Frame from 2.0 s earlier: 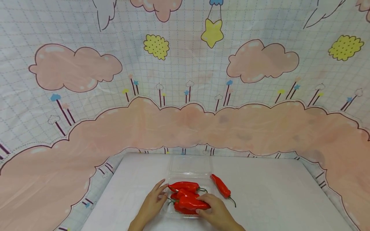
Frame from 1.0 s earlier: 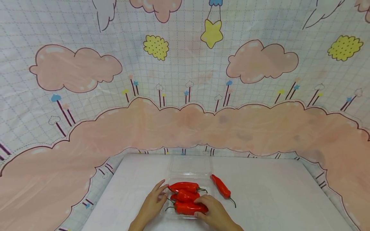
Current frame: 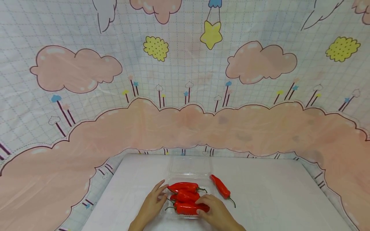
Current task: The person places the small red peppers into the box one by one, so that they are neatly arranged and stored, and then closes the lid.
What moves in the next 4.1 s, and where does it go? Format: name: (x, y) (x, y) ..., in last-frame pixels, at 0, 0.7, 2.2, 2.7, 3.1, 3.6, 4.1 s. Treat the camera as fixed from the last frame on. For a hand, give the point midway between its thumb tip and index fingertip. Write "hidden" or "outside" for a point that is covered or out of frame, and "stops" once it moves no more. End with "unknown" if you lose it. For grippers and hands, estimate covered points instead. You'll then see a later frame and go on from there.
right hand: (191, 209) (196, 199) (217, 183) (219, 183) (220, 184) (220, 186) (219, 188)

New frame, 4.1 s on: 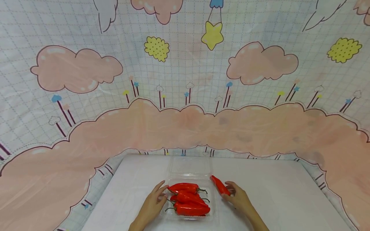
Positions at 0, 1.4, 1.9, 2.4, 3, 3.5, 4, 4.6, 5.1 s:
red pepper: (221, 187) (223, 186) (226, 184) (229, 179) (229, 176) (226, 175) (221, 176) (215, 177) (209, 179)
right hand: (219, 189) (224, 188) (227, 186) (230, 182) (231, 178) (228, 177) (224, 179) (217, 180) (211, 181)

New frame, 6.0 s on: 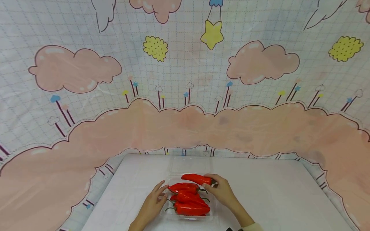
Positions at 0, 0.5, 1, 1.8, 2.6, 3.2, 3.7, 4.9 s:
red pepper: (198, 179) (193, 179) (190, 181) (190, 180) (190, 182) (189, 178) stops
right hand: (200, 180) (195, 180) (191, 181) (193, 180) (196, 180) (200, 177) (205, 173) (210, 165)

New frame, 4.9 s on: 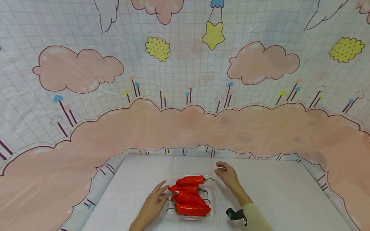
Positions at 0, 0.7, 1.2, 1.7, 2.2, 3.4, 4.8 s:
left hand: (165, 190) (165, 190) (165, 190) (165, 190) (165, 190) (160, 178) (162, 149)

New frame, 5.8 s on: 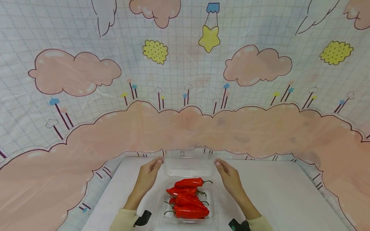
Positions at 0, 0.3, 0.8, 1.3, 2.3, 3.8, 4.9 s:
left hand: (158, 159) (158, 163) (157, 167) (158, 170) (160, 177) (159, 194) (160, 199)
right hand: (212, 161) (212, 164) (213, 169) (213, 172) (213, 180) (211, 196) (211, 199)

